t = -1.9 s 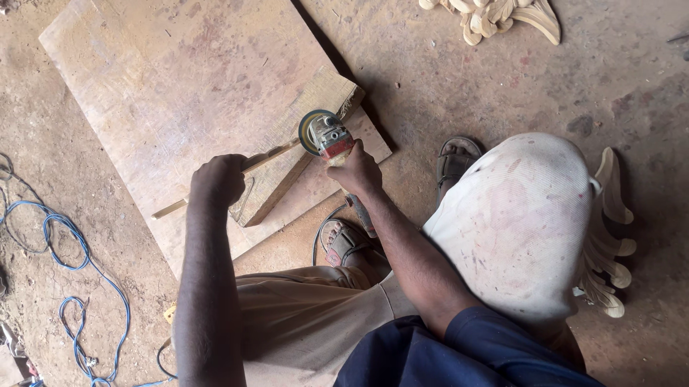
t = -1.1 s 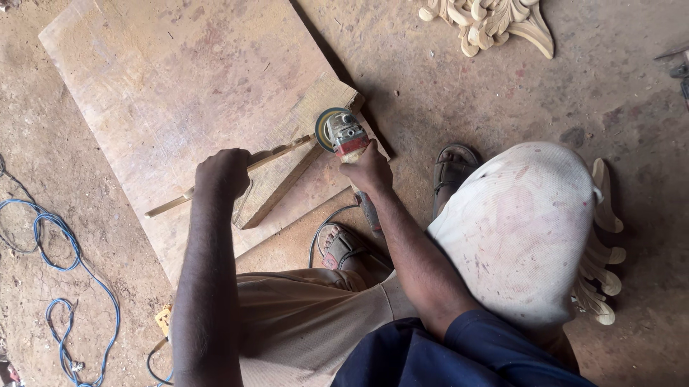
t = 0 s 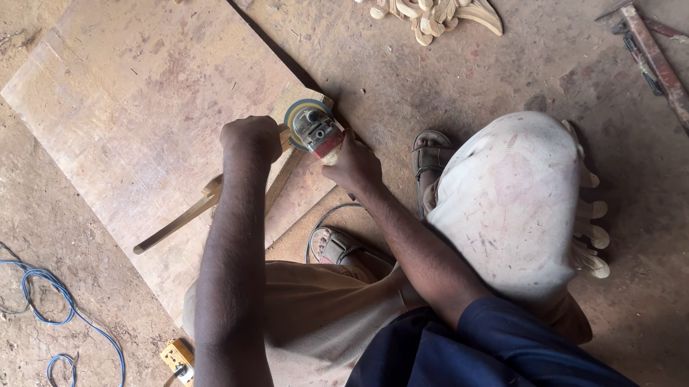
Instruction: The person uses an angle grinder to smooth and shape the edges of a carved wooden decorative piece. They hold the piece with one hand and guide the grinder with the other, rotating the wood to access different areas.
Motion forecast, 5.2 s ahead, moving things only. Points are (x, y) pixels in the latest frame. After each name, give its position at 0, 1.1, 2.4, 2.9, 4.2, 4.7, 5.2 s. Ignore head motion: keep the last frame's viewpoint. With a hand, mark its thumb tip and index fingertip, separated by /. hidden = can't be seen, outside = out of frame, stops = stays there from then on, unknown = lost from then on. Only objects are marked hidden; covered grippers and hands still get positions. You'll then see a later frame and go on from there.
angle grinder: (324, 140) (333, 138) (331, 141) (353, 129) (261, 166) (281, 129) (319, 145)
carved wooden leaf ornament: (221, 186) (239, 186) (234, 175) (246, 159) hidden (490, 65) (593, 190)
left hand: (275, 140)/(268, 146) (277, 152)/(277, 144) (211, 188)/(215, 180) (290, 210)/(277, 187) (265, 177)/(260, 170) (430, 85)/(422, 48) (324, 124)/(336, 106)
right hand: (328, 170)/(346, 135) (335, 168)/(354, 135) (328, 166)/(348, 136) (347, 123)/(345, 116) (249, 148)/(242, 147) (266, 141)/(262, 141) (323, 127)/(312, 127)

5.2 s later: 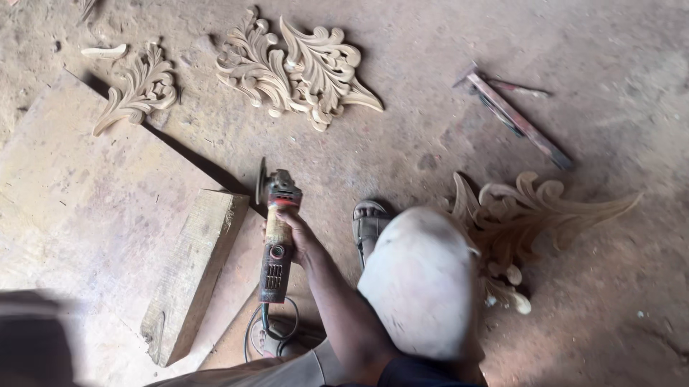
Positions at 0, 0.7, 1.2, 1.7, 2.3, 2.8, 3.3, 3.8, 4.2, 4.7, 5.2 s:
angle grinder: (279, 228) (240, 245) (232, 241) (245, 309) (264, 258) (246, 278) (238, 287) (241, 286) (244, 288) (257, 282) (241, 286)
carved wooden leaf ornament: (321, 62) (321, 62) (279, 18) (176, 185) outside outside outside outside outside outside outside
left hand: (274, 217)/(281, 199) (336, 130)/(321, 149) (326, 90)/(331, 99) (100, 297)/(110, 279) outside (82, 386)/outside (90, 379)/(84, 379) (87, 386)/(86, 385) outside outside outside
right hand: (278, 213)/(270, 211) (296, 198)/(292, 198) (296, 203)/(294, 203) (248, 225)/(248, 221) (251, 253)/(251, 248) (233, 281)/(235, 269) (226, 292)/(228, 280) (228, 292)/(231, 280) (228, 295)/(232, 283) (239, 290)/(245, 275) (225, 290)/(230, 278)

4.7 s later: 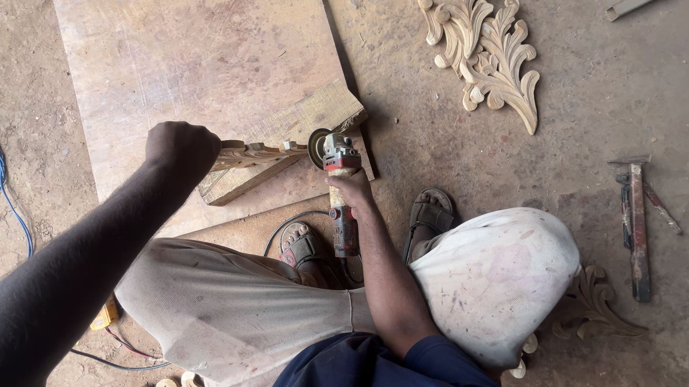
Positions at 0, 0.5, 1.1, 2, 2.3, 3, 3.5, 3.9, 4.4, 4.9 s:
carved wooden leaf ornament: (245, 154) (247, 155) (245, 154) (244, 154) (244, 153) (246, 150) (244, 148) (224, 150) (223, 166) (219, 167)
left hand: (193, 167)/(194, 159) (202, 165)/(199, 160) (205, 164)/(201, 163) (205, 165)/(196, 162) (205, 163)/(198, 160) (201, 161)/(196, 155) (195, 159)/(191, 150) (164, 157)/(157, 153) (173, 198)/(161, 195) (172, 200)/(158, 199)
right hand: (326, 180)/(333, 171) (326, 171)/(328, 165) (323, 175)/(330, 166) (323, 179)/(330, 169) (329, 182)/(337, 171) (341, 182)/(348, 174) (337, 184)/(339, 187) (349, 173)/(349, 172) (324, 188)/(339, 165) (320, 186)/(342, 163)

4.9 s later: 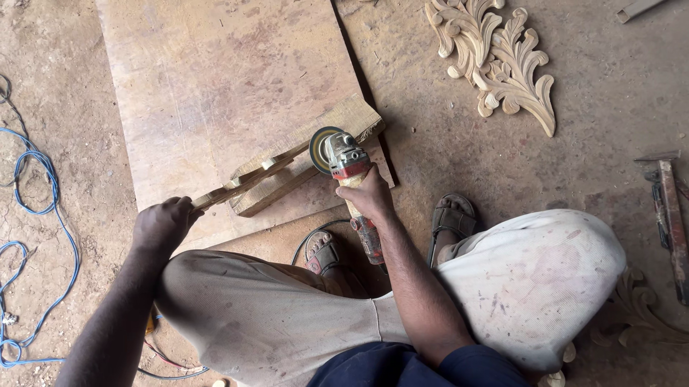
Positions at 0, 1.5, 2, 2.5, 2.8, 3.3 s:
angle grinder: (351, 183) (331, 184) (330, 183) (335, 178) (331, 181) (328, 182)
right hand: (339, 193)/(360, 170) (318, 193)/(336, 167) (318, 194)/(339, 167) (325, 192)/(348, 165) (319, 190)/(339, 163) (316, 192)/(336, 166)

